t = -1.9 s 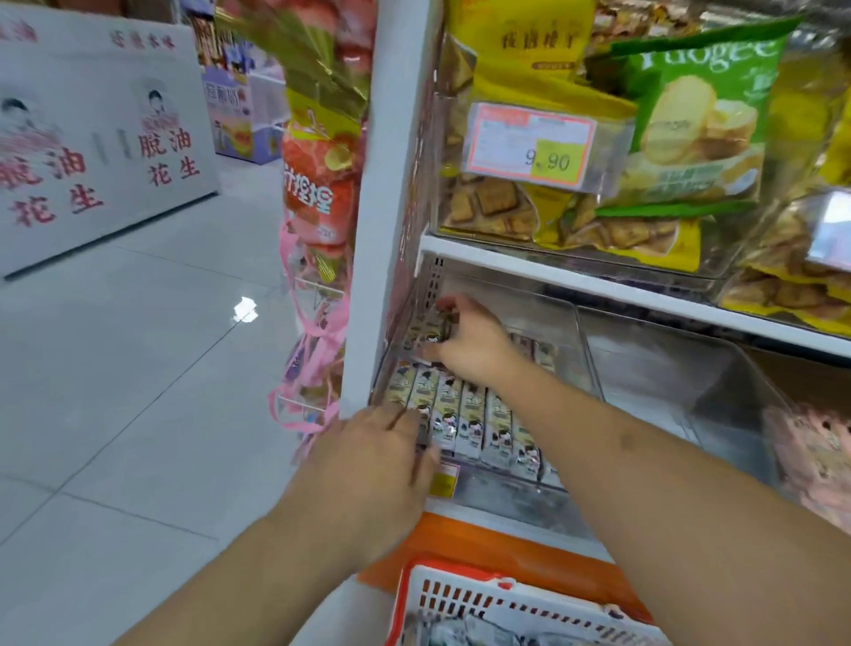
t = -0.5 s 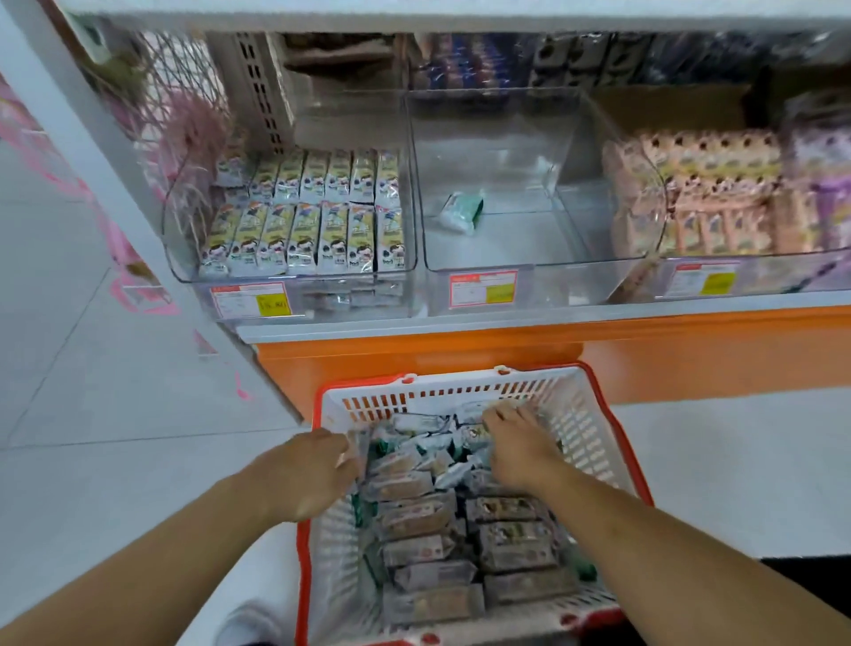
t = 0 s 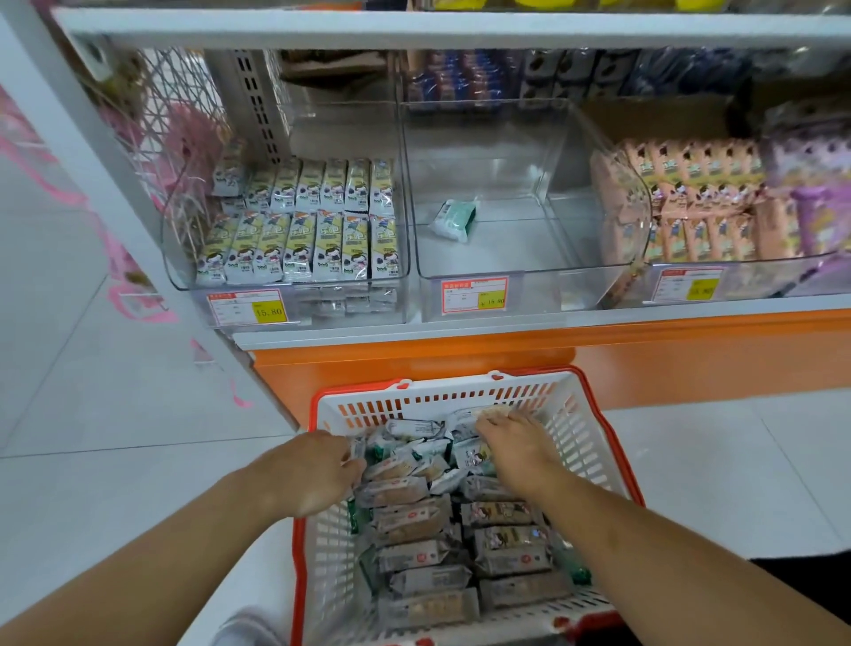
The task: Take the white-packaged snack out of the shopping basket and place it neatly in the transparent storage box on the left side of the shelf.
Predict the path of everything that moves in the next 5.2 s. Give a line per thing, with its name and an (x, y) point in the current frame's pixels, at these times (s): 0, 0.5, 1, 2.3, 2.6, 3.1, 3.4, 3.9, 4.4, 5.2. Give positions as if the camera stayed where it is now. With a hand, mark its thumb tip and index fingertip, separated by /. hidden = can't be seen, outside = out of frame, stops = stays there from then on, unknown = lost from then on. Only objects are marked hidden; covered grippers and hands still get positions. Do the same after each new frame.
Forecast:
white snack packet: hidden (457, 436) (379, 353) (254, 170) stops
white snack packet: hidden hidden hidden hidden hidden hidden hidden (410, 511) (393, 396) (295, 211)
left hand: (368, 455)/(352, 469) (380, 442)/(365, 465) (389, 349)/(405, 360) (230, 247)/(209, 296) (236, 247)/(223, 297) (256, 269)/(271, 296) (355, 445)/(339, 462) (363, 473)/(344, 494) (414, 383)/(406, 387) (249, 250)/(261, 270)
right hand: (512, 458)/(480, 421) (487, 456)/(459, 440) (399, 346)/(386, 268) (240, 191)/(262, 137) (233, 185)/(250, 146) (315, 262)/(306, 242) (415, 493)/(414, 478) (444, 508)/(416, 491) (417, 392)/(399, 347) (274, 217)/(295, 169)

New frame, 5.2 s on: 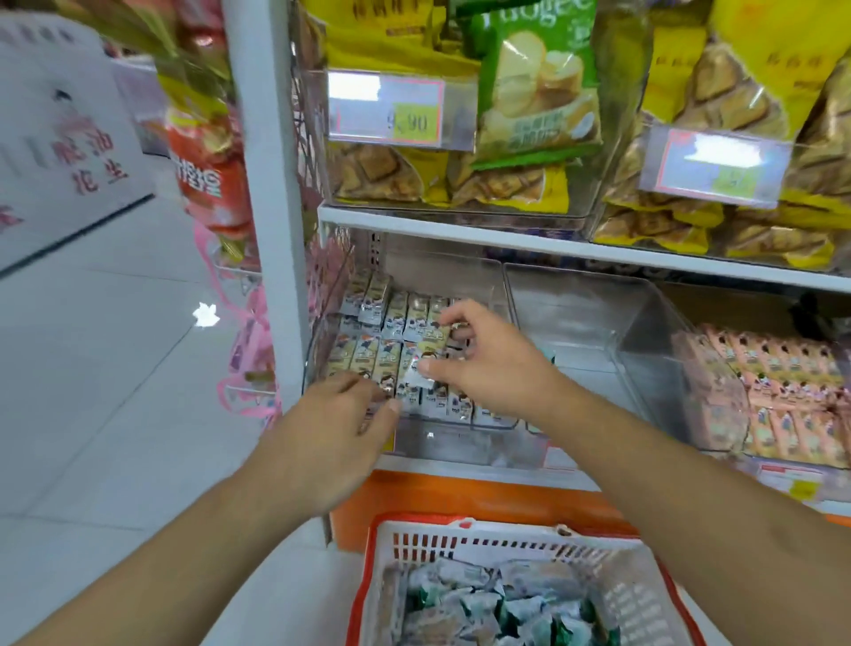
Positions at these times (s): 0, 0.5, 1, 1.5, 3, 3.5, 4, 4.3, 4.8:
white snack packet: (428, 356) (396, 302) stops
white snack packet: hidden hidden hidden (531, 584) (509, 535) (485, 433) (421, 302) stops
left hand: (398, 393)/(387, 402) (384, 399)/(384, 404) (405, 415)/(406, 414) (427, 581)/(419, 578) (543, 532)/(504, 517) (443, 398)/(436, 406) (385, 374)/(385, 393) (389, 374)/(386, 395) (435, 426)/(438, 431)
right hand: (416, 362)/(434, 320) (390, 307)/(397, 279) (422, 353)/(416, 327) (555, 614)/(538, 565) (501, 587)/(493, 466) (461, 477)/(474, 378) (407, 311)/(421, 265) (404, 315)/(414, 274) (445, 419)/(438, 383)

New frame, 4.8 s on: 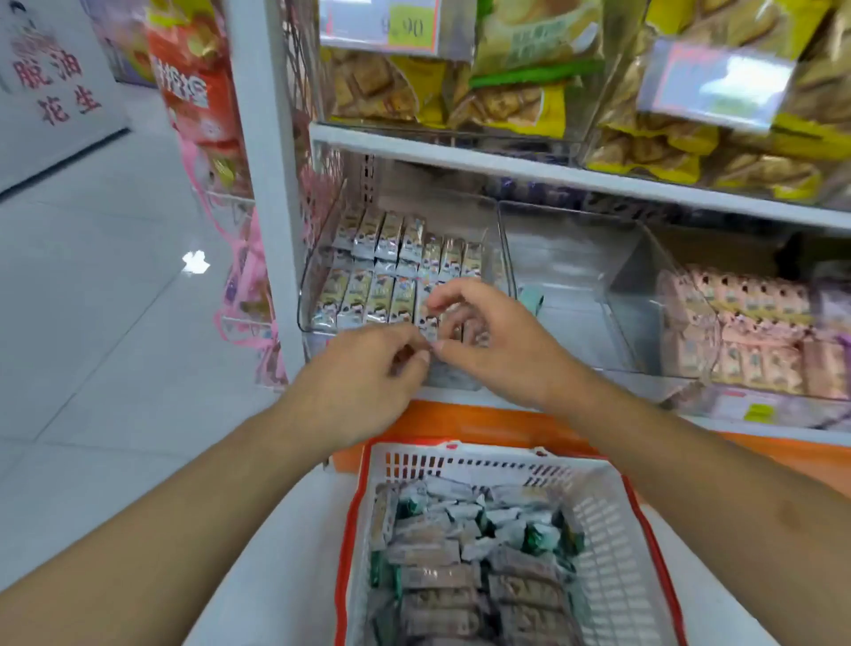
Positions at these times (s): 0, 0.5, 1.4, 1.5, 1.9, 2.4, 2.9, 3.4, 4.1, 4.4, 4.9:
white snack packet: hidden (513, 593) (501, 486) (494, 459) (490, 425) (444, 271) (430, 242) stops
white snack packet: hidden hidden hidden hidden hidden hidden hidden hidden (516, 596) (525, 607) (523, 477)
left hand: (426, 349)/(429, 355) (414, 517)/(395, 524) (519, 496)/(505, 468) (500, 464)/(493, 432) (492, 438)/(485, 399) (391, 333)/(389, 336) (381, 324)/(390, 332) (395, 333)/(400, 324) (413, 567)/(371, 584) (434, 551)/(401, 566) (543, 535)/(513, 526)
right hand: (436, 344)/(430, 311) (518, 589)/(529, 565) (524, 498)/(478, 420) (513, 473)/(490, 396) (479, 470)/(484, 388) (425, 291)/(441, 239) (417, 253)/(428, 217) (434, 260)/(434, 233) (556, 628)/(538, 595) (567, 609)/(549, 599) (522, 496)/(514, 439)

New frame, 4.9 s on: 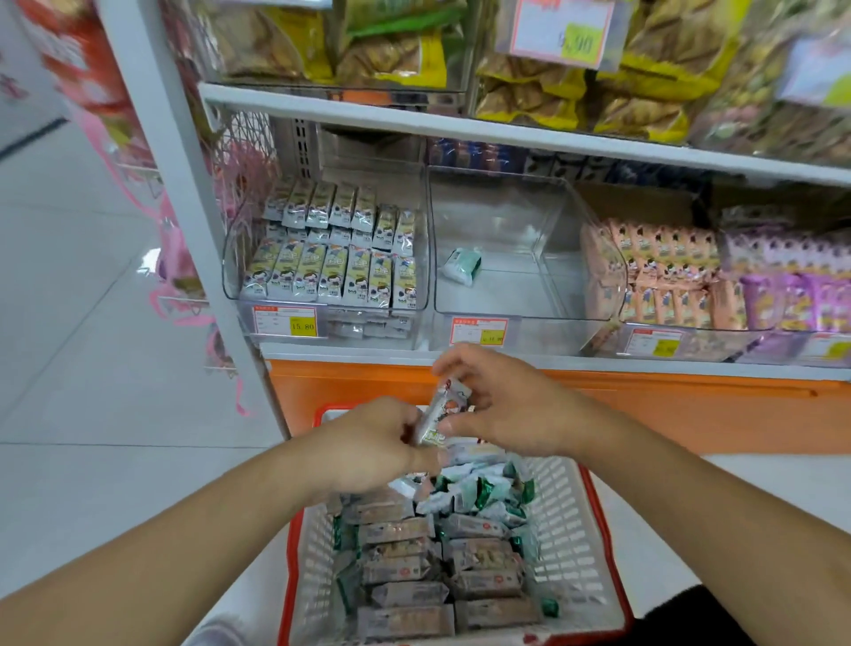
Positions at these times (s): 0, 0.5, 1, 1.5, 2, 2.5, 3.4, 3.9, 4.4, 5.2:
white snack packet: (441, 413) (403, 365) (396, 268) (385, 209) stops
white snack packet: (479, 551) (479, 551) (479, 551) (479, 551) (479, 551) (479, 551) (474, 549) (430, 442) (406, 379) (405, 212)
left hand: (455, 458)/(435, 457) (426, 361)/(404, 391) (341, 267)/(344, 288) (310, 275)/(291, 314) (315, 280)/(300, 318) (361, 331)/(360, 343) (369, 499)/(336, 520) (445, 438)/(433, 442) (418, 374)/(413, 383) (307, 280)/(298, 306)
right hand: (435, 426)/(429, 377) (388, 406)/(388, 318) (377, 299)/(395, 229) (370, 223)/(383, 188) (369, 219)/(374, 179) (411, 327)/(405, 307) (502, 565)/(488, 539) (450, 439)/(407, 416) (393, 411)/(399, 341) (391, 228)/(404, 179)

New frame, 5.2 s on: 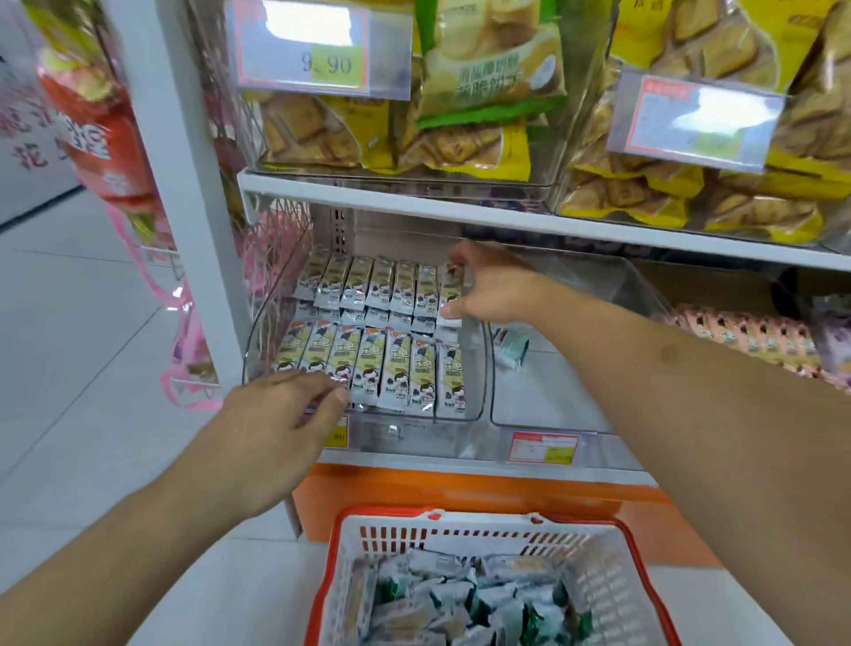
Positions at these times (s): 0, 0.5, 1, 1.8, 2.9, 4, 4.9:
white snack packet: hidden hidden outside outside (452, 592) (280, 328) (285, 337)
left hand: (343, 391)/(330, 424) (349, 392)/(346, 417) (392, 475)/(386, 467) outside (449, 536)/(443, 538) (260, 353)/(265, 373) outside
right hand: (436, 314)/(450, 258) (434, 309)/(447, 250) (508, 489)/(501, 456) outside (442, 634)/(451, 523) (276, 351)/(292, 296) outside

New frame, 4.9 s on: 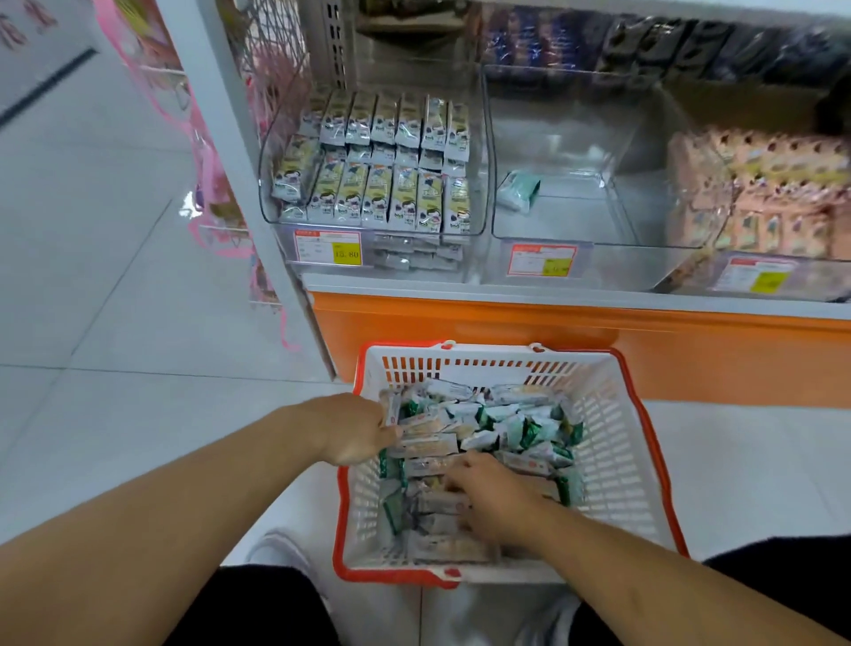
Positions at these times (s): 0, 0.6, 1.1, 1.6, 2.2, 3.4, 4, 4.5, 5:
white snack packet: (433, 468) (468, 399) (451, 300) (392, 197) (323, 167) (322, 175) stops
white snack packet: hidden hidden hidden hidden hidden (455, 520) (471, 297) (444, 272) (349, 177)
left hand: (405, 427)/(369, 447) (480, 416)/(467, 407) (472, 295)/(451, 319) (311, 176)/(307, 234) (273, 145)/(300, 210) (427, 443)/(398, 455) (496, 281)/(466, 285) (393, 227)/(395, 249) (323, 203)/(328, 215)
right hand: (467, 514)/(446, 485) (488, 393)/(440, 354) (443, 338)/(440, 250) (374, 227)/(389, 140) (310, 190)/(323, 129) (489, 514)/(472, 500) (498, 297)/(477, 230) (429, 301)/(443, 209) (337, 194)/(350, 130)

